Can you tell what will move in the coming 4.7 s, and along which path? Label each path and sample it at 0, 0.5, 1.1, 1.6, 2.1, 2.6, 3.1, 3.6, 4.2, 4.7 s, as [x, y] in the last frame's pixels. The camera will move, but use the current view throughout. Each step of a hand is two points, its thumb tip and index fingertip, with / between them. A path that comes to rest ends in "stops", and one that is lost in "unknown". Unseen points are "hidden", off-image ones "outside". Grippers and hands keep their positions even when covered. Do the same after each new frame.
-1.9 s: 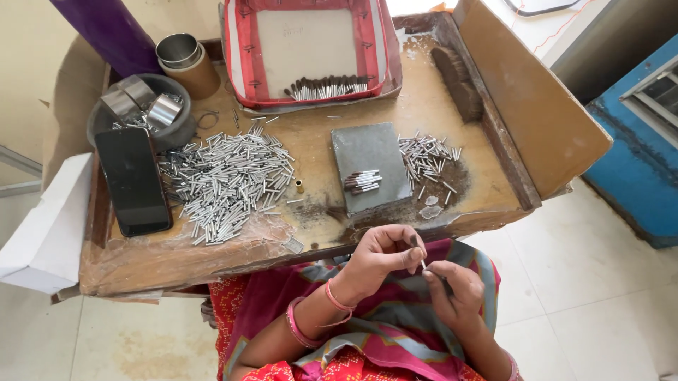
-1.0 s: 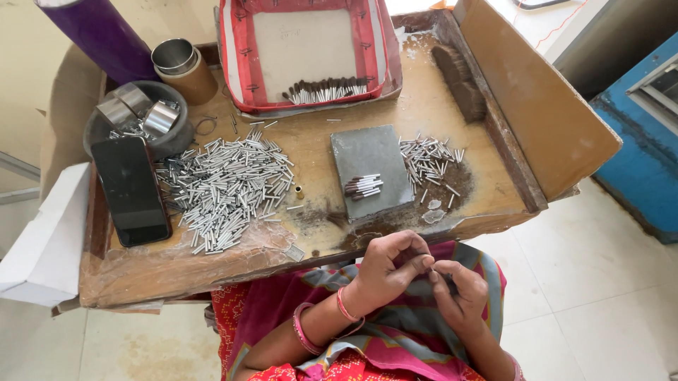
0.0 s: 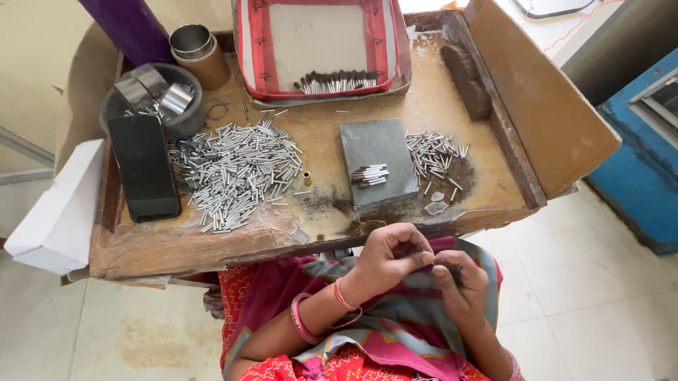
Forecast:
small silver ferrule tube: [427, 187] [427, 187] [427, 187] [433, 194] [429, 204] [425, 215] [413, 234] [431, 267] [407, 270] [410, 281]
tuft of brown bristles: [454, 273] [450, 280] [457, 264] [452, 238] [446, 211] [448, 236] [449, 260] [450, 284] [440, 293] [431, 300]
left hand: [429, 256]/[428, 253] [432, 266]/[423, 261] [430, 256]/[426, 246] [379, 179]/[364, 159] [427, 190]/[426, 188] [415, 200]/[415, 199] [405, 226]/[405, 225] [424, 259]/[427, 258] [402, 266]/[404, 266] [406, 268]/[404, 267]
right hand: [438, 265]/[436, 262] [432, 267]/[432, 263] [439, 251]/[437, 250] [436, 200]/[437, 192] [435, 200]/[436, 190] [435, 226]/[428, 197] [432, 266]/[426, 250] [432, 270]/[437, 270] [417, 286]/[415, 281] [417, 285]/[419, 280]

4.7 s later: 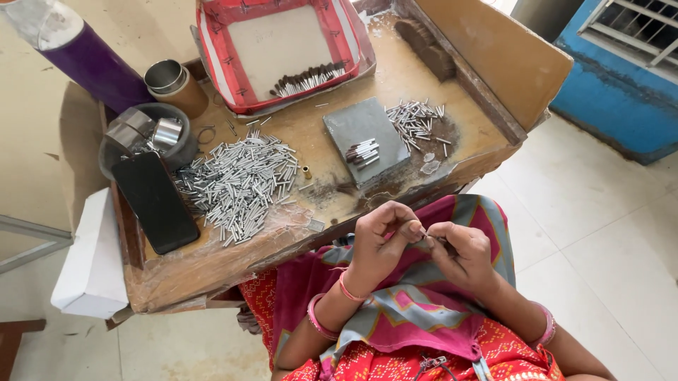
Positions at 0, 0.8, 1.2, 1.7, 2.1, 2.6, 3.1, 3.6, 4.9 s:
small silver ferrule tube: [424, 235] [402, 196] [398, 192] [401, 192] [408, 188] [416, 187] [415, 185] [418, 188] [438, 230]
tuft of brown bristles: [448, 248] [476, 198] [451, 230] hidden hidden hidden hidden hidden hidden
left hand: [417, 223]/[414, 223] [398, 201]/[394, 198] [392, 195]/[387, 193] [397, 197]/[392, 195] [402, 195]/[398, 195] [407, 194]/[404, 193] [407, 197]/[405, 194] [407, 201]/[407, 197] [432, 232]/[427, 229]
right hand: [432, 238]/[431, 233] [459, 187]/[456, 193] [435, 225]/[439, 223] [402, 251]/[404, 245] [402, 254]/[406, 249] [405, 254]/[406, 245] [405, 259]/[406, 252] [410, 262]/[409, 254] [440, 242]/[436, 231]

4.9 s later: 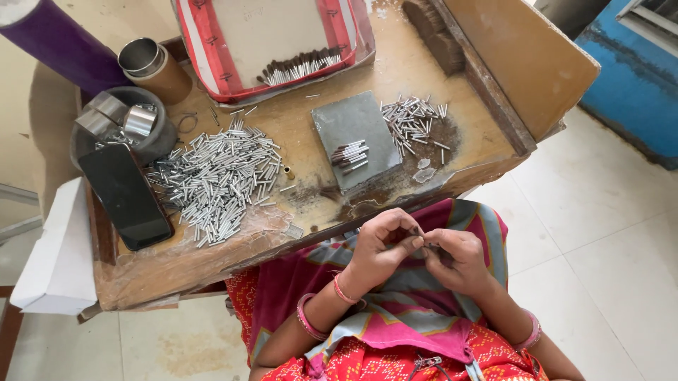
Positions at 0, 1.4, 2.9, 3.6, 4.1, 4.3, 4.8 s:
small silver ferrule tube: [442, 157] [429, 161] [393, 213] [392, 211] [396, 206] [404, 210] hidden
left hand: [420, 241]/[415, 237] [357, 165]/[344, 155] [386, 206]/[384, 201] [384, 205]/[387, 201] [393, 209]/[392, 203] [399, 212]/[397, 205] [411, 214]/[409, 207]
right hand: [429, 249]/[426, 238] [433, 166]/[442, 163] [398, 219]/[391, 186] [401, 227]/[397, 215] [397, 227]/[392, 215] [398, 227]/[398, 222] [404, 229]/[397, 217]

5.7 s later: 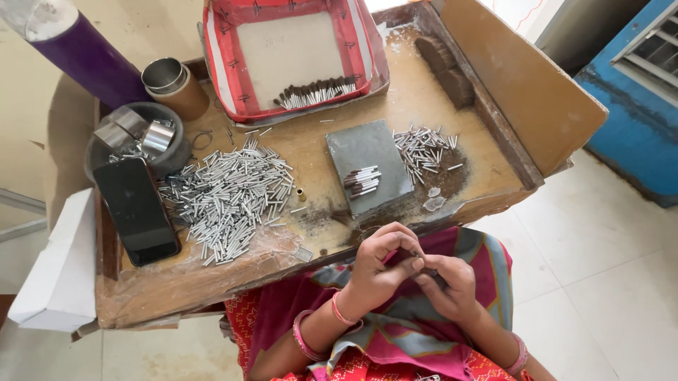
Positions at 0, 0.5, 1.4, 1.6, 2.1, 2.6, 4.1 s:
small silver ferrule tube: hidden [418, 266] [425, 258] [427, 257] [427, 249] [426, 252] [439, 268]
tuft of brown bristles: [436, 278] [439, 276] [444, 273] [447, 272] [453, 260] [457, 263] [465, 241]
left hand: [420, 262]/[417, 257] [414, 257]/[412, 257] [423, 253]/[420, 251] [423, 253]/[419, 250] [422, 252]/[417, 250] [422, 257]/[416, 251] [434, 269]/[431, 268]
right hand: [418, 273]/[419, 261] [421, 282]/[419, 278] [423, 263]/[425, 257] [425, 261]/[423, 255] [434, 260]/[436, 241] [437, 257]/[440, 245] [471, 247]/[457, 215]

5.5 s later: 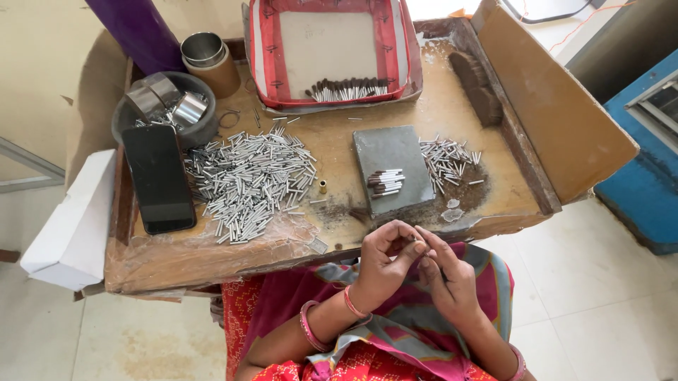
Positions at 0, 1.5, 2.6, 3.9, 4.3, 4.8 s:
small silver ferrule tube: [422, 244] hidden hidden hidden hidden [438, 255]
left hand: [421, 244]/[419, 244] [440, 257]/[436, 252] [441, 258]/[436, 254] [448, 256]/[442, 250] [450, 260]/[449, 256] [442, 253]/[440, 245]
right hand: [425, 257]/[424, 228] [425, 267]/[421, 241] [421, 270]/[417, 241] [422, 266]/[416, 244] [423, 273]/[415, 250] [436, 264]/[437, 249]

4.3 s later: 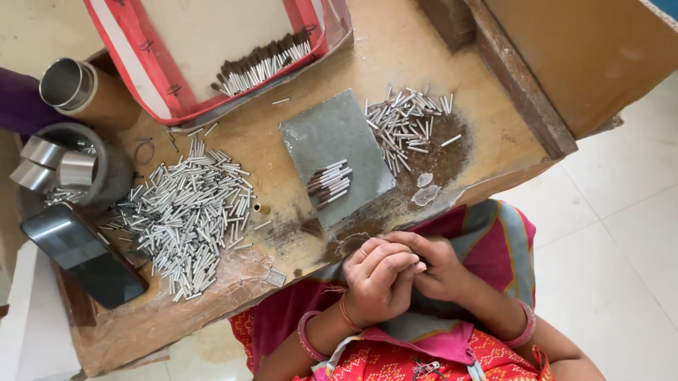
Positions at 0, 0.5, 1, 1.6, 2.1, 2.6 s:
left hand: [418, 262]/[414, 260] [404, 259]/[398, 254] [401, 264]/[401, 257] [403, 261]/[400, 256] [402, 255]/[399, 253] [396, 250]/[390, 251]
right hand: [399, 267]/[390, 237] [414, 253]/[411, 236] [420, 253]/[423, 251] [418, 253]/[422, 251] [414, 259]/[419, 251] [412, 260]/[413, 257]

